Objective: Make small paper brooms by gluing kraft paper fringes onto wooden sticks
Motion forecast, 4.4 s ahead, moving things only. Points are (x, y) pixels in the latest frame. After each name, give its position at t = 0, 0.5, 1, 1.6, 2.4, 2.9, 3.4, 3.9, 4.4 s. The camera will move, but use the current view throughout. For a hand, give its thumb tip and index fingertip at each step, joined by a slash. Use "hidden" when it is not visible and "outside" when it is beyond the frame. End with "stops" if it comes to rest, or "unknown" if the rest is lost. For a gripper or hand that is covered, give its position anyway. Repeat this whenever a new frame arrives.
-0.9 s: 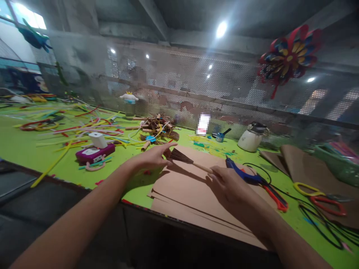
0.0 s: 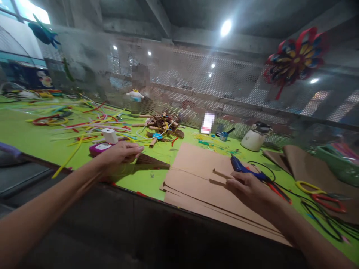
rolled kraft paper stick: (218, 172) (217, 171) (217, 173) (215, 175) (227, 174) (224, 169) (218, 169) (205, 169) (205, 169)
brown broom fringe bundle: (150, 161) (150, 163) (164, 164) (160, 162) (156, 159) (156, 159) (185, 146) (160, 142) (166, 157)
left hand: (148, 149)/(138, 157) (145, 150)/(134, 160) (164, 158)/(163, 149) (180, 156)/(176, 155) (215, 172)/(209, 173) (211, 168)/(205, 171) (207, 167)/(200, 171) (188, 161)/(184, 161) (169, 160)/(168, 162)

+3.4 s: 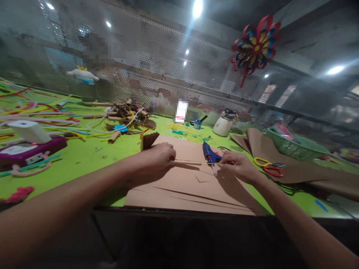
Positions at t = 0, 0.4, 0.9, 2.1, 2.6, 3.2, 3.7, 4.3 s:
rolled kraft paper stick: (186, 162) (172, 165) (172, 165) (172, 165) (171, 167) (167, 170) (188, 173) (201, 184)
brown broom fringe bundle: (149, 141) (117, 139) (129, 157) (136, 155) (138, 160) (140, 159) (162, 169) (179, 183)
left hand: (176, 162)/(170, 167) (155, 157)/(152, 158) (132, 160)/(132, 161) (139, 159)/(136, 161) (142, 163)/(142, 163) (142, 163)/(145, 164) (162, 172)/(166, 171) (178, 186)/(181, 183)
right hand: (219, 164)/(222, 170) (218, 166)/(220, 171) (218, 168)/(219, 171) (219, 167)/(212, 163) (194, 172)/(193, 172) (173, 169)/(175, 169) (200, 176)/(198, 171) (209, 186)/(206, 179)

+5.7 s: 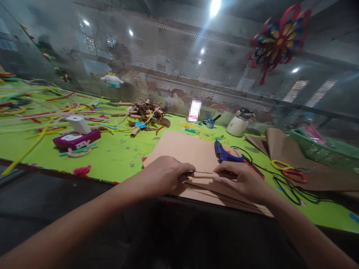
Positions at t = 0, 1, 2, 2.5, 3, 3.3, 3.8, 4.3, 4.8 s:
rolled kraft paper stick: (209, 176) (211, 175) (219, 160) (218, 159) (216, 157) (207, 152) (207, 159) (201, 167) (201, 166)
brown broom fringe bundle: (188, 174) (190, 175) (188, 163) (184, 159) (183, 156) (177, 152) (179, 156) (172, 164) (171, 161)
left hand: (185, 180)/(192, 176) (191, 179)/(196, 176) (197, 165)/(194, 165) (195, 162)/(192, 165) (195, 158)/(191, 160) (189, 155)/(186, 156) (188, 159)/(185, 159) (173, 169)/(179, 163) (171, 165)/(176, 163)
right hand: (216, 179)/(216, 178) (219, 177)/(217, 178) (248, 166)/(235, 162) (253, 162)/(244, 168) (270, 161)/(266, 170) (270, 157)/(266, 163) (222, 164)/(214, 156) (220, 172)/(214, 171) (219, 173)/(212, 170)

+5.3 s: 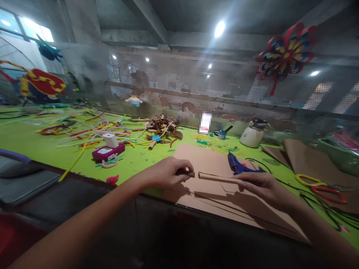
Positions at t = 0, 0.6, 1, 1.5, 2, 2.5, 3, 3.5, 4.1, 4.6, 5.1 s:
rolled kraft paper stick: (220, 179) (221, 180) (220, 181) (219, 181) (220, 181) (221, 182) (223, 184) (226, 185) stops
brown broom fringe bundle: (186, 173) (189, 172) (189, 171) (189, 169) (192, 174) (192, 179) (192, 183) (196, 186) (198, 183) (198, 182) (188, 181)
left hand: (188, 178)/(194, 177) (194, 177)/(198, 176) (193, 176)/(197, 175) (192, 174)/(196, 173) (194, 179)/(195, 178) (198, 182)/(200, 182) (200, 187)/(202, 186) (203, 190)/(205, 189) (201, 188)/(206, 180) (200, 186)/(205, 183) (201, 190)/(200, 191)
right hand: (240, 185)/(232, 184) (240, 188)/(232, 185) (240, 190)/(232, 189) (238, 190)/(230, 189) (241, 189)/(235, 185) (244, 190)/(237, 182) (245, 189)/(239, 181) (247, 189)/(242, 182) (248, 188)/(243, 182) (245, 186)/(239, 180) (244, 187)/(237, 181)

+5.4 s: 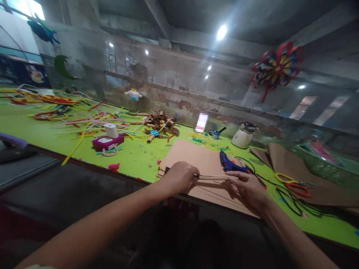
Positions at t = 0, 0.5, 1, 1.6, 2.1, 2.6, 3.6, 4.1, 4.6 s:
brown broom fringe bundle: (182, 173) (183, 172) (184, 172) (185, 170) (185, 169) (183, 170) (191, 171) stops

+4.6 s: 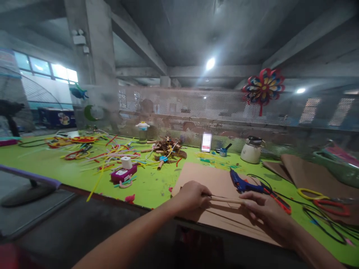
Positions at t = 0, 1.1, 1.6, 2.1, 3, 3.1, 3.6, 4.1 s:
brown broom fringe bundle: (204, 194) (209, 197) (211, 194) (212, 188) (211, 197) (213, 198) (213, 192) (211, 187)
left hand: (208, 200)/(211, 199) (205, 206)/(205, 204) (212, 205)/(208, 202) (211, 191)/(211, 191) (212, 204)/(207, 200) (213, 204)/(208, 199) (216, 197)/(209, 194) (209, 194)/(205, 188)
right hand: (245, 201)/(240, 200) (241, 203)/(237, 204) (244, 203)/(239, 202) (246, 201)/(241, 199) (239, 209)/(238, 211) (240, 207)/(238, 210) (240, 203)/(238, 203) (241, 201)/(237, 203)

